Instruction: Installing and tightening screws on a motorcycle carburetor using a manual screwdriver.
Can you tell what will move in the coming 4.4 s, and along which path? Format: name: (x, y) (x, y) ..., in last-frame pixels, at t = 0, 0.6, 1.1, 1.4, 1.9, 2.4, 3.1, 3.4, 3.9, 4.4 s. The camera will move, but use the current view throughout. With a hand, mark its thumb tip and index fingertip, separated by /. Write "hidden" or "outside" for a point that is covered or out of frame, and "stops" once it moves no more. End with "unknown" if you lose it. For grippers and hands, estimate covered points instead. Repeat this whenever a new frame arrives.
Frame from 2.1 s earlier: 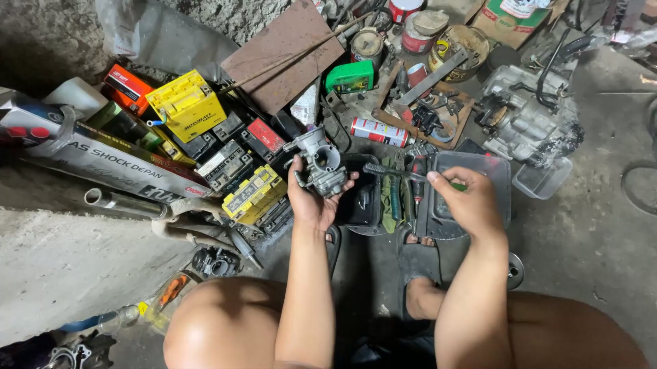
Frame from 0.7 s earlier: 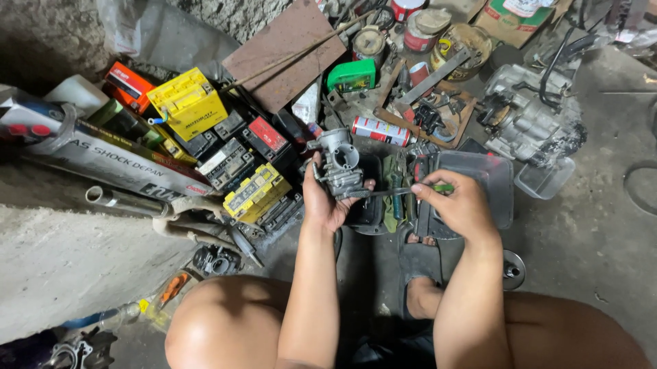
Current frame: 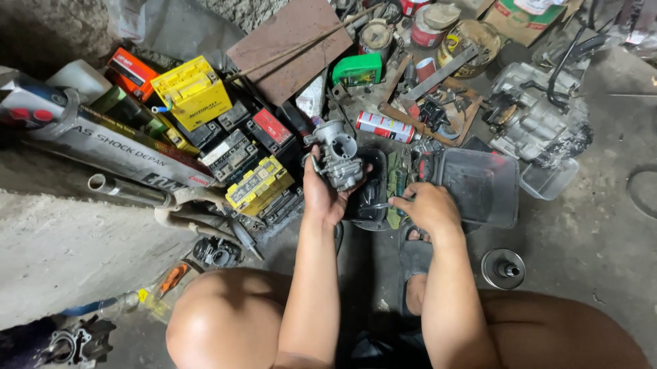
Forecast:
silver metal carburetor: (337, 157) (336, 155) (346, 158) (347, 158) (347, 156) (349, 155) (351, 161) (357, 160) (349, 156) (338, 155)
green-handled toothbrush: (395, 203) (412, 186) (398, 189) (397, 188) (401, 190) (403, 181) (411, 184) (399, 183) (406, 174) (394, 200)
left hand: (313, 143)/(342, 146) (312, 145)/(340, 150) (321, 140)/(351, 145) (324, 139)/(351, 143) (324, 140)/(351, 144) (324, 142)/(351, 146) (346, 148)/(334, 156) (345, 142)/(342, 155) (332, 137)/(331, 155) (317, 136)/(322, 151)
right hand: (391, 203)/(406, 201) (430, 186)/(437, 186) (415, 189)/(423, 185) (417, 189)/(424, 187) (420, 190)/(428, 187) (419, 182)/(427, 179) (427, 183)/(437, 177) (414, 185)/(424, 178) (423, 177)/(435, 173) (394, 200)/(410, 199)

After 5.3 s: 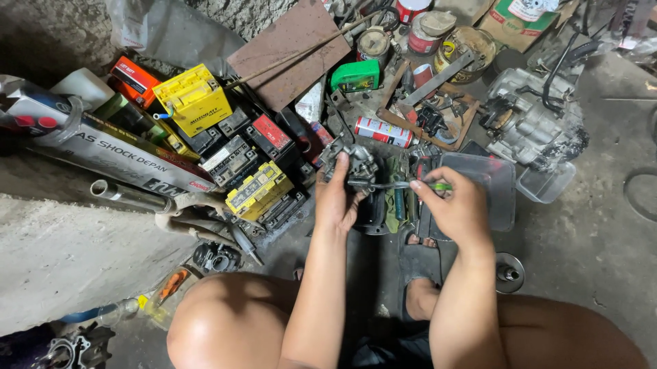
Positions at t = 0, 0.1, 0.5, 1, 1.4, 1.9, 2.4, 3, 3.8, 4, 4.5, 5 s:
green-handled toothbrush: (399, 184) (398, 184) (394, 185) (403, 186) (416, 174) (401, 178) (402, 169) (409, 167) (399, 170) (406, 175) (417, 180) (427, 170)
left hand: (342, 154)/(335, 162) (344, 154)/(338, 164) (340, 153)/(335, 165) (340, 154)/(336, 164) (334, 159)/(331, 162) (336, 157)/(325, 162) (342, 156)/(328, 161) (350, 157)/(329, 159) (339, 162)/(338, 156) (333, 161)/(330, 154) (334, 166)/(331, 157) (344, 168)/(337, 153)
right hand: (417, 188)/(425, 183) (415, 186)/(423, 181) (411, 187)/(419, 183) (419, 188)/(426, 186) (431, 177)/(439, 181) (417, 183)/(424, 187) (418, 174)/(426, 180) (428, 171)/(435, 175) (412, 173)/(420, 175) (421, 177)/(428, 179) (436, 182)/(441, 184) (445, 173)/(452, 177)

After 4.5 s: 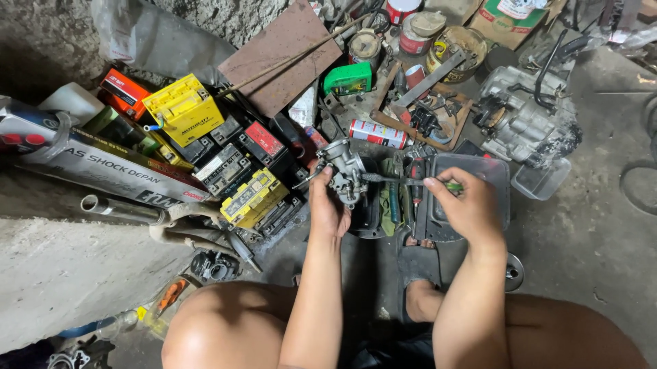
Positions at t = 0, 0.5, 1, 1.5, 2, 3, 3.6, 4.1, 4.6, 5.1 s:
green-handled toothbrush: (411, 181) (420, 171) (410, 170) (410, 176) (413, 173) (395, 185) (399, 182) (414, 178) stops
left hand: (328, 171)/(325, 161) (338, 172)/(330, 158) (347, 171)/(333, 162) (342, 169)/(327, 159) (313, 169)/(355, 169) (307, 162)/(362, 160) (314, 166)/(361, 172) (309, 163)/(355, 174) (317, 165)/(355, 172) (314, 161)/(352, 166)
right hand: (429, 183)/(435, 185) (438, 174)/(445, 178) (427, 175)/(433, 182) (426, 178)/(433, 183) (428, 177)/(427, 187) (413, 186)/(413, 193) (414, 181)/(417, 182) (430, 181)/(436, 183) (425, 178)/(426, 183) (428, 181)/(435, 182)

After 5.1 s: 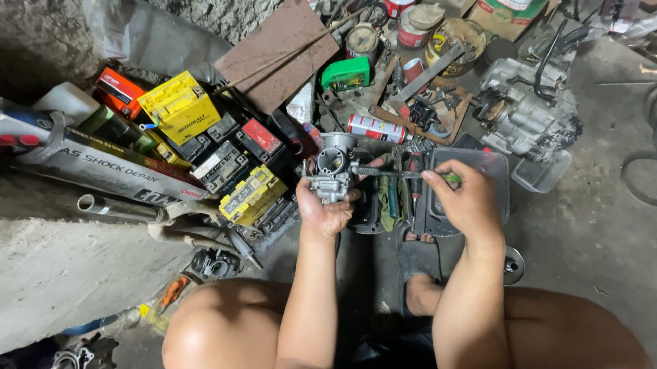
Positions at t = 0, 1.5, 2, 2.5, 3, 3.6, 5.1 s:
green-handled toothbrush: (408, 174) (417, 175) (405, 174) (399, 175) (394, 169) (402, 168) (387, 191)
left hand: (311, 158)/(348, 163) (286, 155)/(332, 149) (312, 164)/(335, 161) (319, 163)/(341, 159) (336, 165)/(348, 156) (340, 168)/(345, 159) (298, 163)/(330, 166)
right hand: (426, 177)/(433, 177) (437, 176)/(440, 184) (424, 177)/(427, 179) (418, 178)/(423, 178) (410, 173)/(419, 177) (419, 172)/(425, 181) (400, 191)/(410, 196)

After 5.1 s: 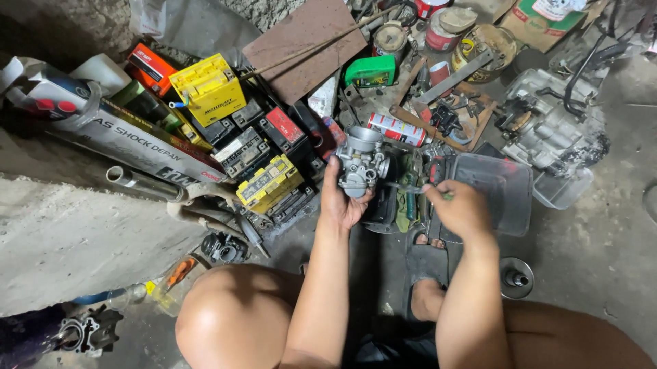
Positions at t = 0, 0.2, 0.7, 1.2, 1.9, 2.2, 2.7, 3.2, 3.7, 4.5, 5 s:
silver metal carburetor: (360, 162) (356, 164) (365, 167) (366, 166) (360, 164) (361, 163) (361, 162) (352, 163) (361, 174) (363, 173) (374, 180)
green-handled toothbrush: (413, 190) (439, 177) (431, 175) (438, 176) (438, 184) (434, 178) (433, 183) (426, 194) (404, 205) (447, 178) (437, 174)
left hand: (327, 152)/(358, 159) (320, 151)/(353, 156) (331, 153)/(364, 164) (333, 151)/(369, 165) (327, 152)/(357, 160) (330, 152)/(357, 159) (329, 152)/(354, 159) (314, 150)/(353, 157) (322, 166)/(358, 160) (337, 174)/(349, 140) (350, 178)/(366, 148)
right hand: (427, 190)/(436, 196) (453, 178)/(462, 189) (450, 179)/(456, 178) (455, 177)/(459, 184) (457, 187)/(461, 193) (452, 181)/(460, 186) (453, 185)/(456, 192) (444, 196)/(452, 201) (408, 206)/(417, 207) (464, 180)/(469, 195) (456, 177)/(457, 185)

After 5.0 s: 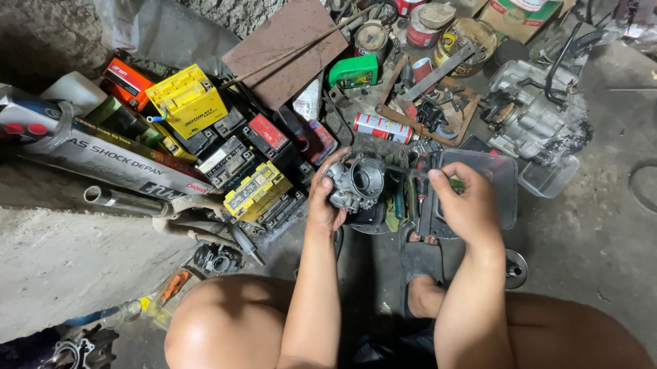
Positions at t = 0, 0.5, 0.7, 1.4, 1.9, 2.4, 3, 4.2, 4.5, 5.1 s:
silver metal carburetor: (355, 182) (358, 184) (354, 183) (338, 164) (340, 162) (357, 163) (373, 167) (341, 153) (334, 163) (327, 164)
green-handled toothbrush: (416, 172) (406, 175) (414, 169) (404, 186) (386, 209) stops
left hand: (330, 183)/(345, 152) (336, 186)/(347, 158) (332, 187)/(341, 159) (321, 162)/(311, 145) (310, 157)/(318, 151) (374, 177)/(330, 147) (382, 194)/(371, 136) (348, 158)/(318, 131) (307, 155)/(308, 144) (293, 153)/(305, 143)
right hand: (435, 174)/(436, 182) (420, 174)/(421, 186) (431, 170)/(431, 182) (421, 186)/(430, 197) (391, 211)/(400, 212) (407, 189)/(422, 185) (420, 168)/(412, 158) (389, 186)/(390, 173) (373, 194)/(372, 181) (383, 179)/(382, 174)

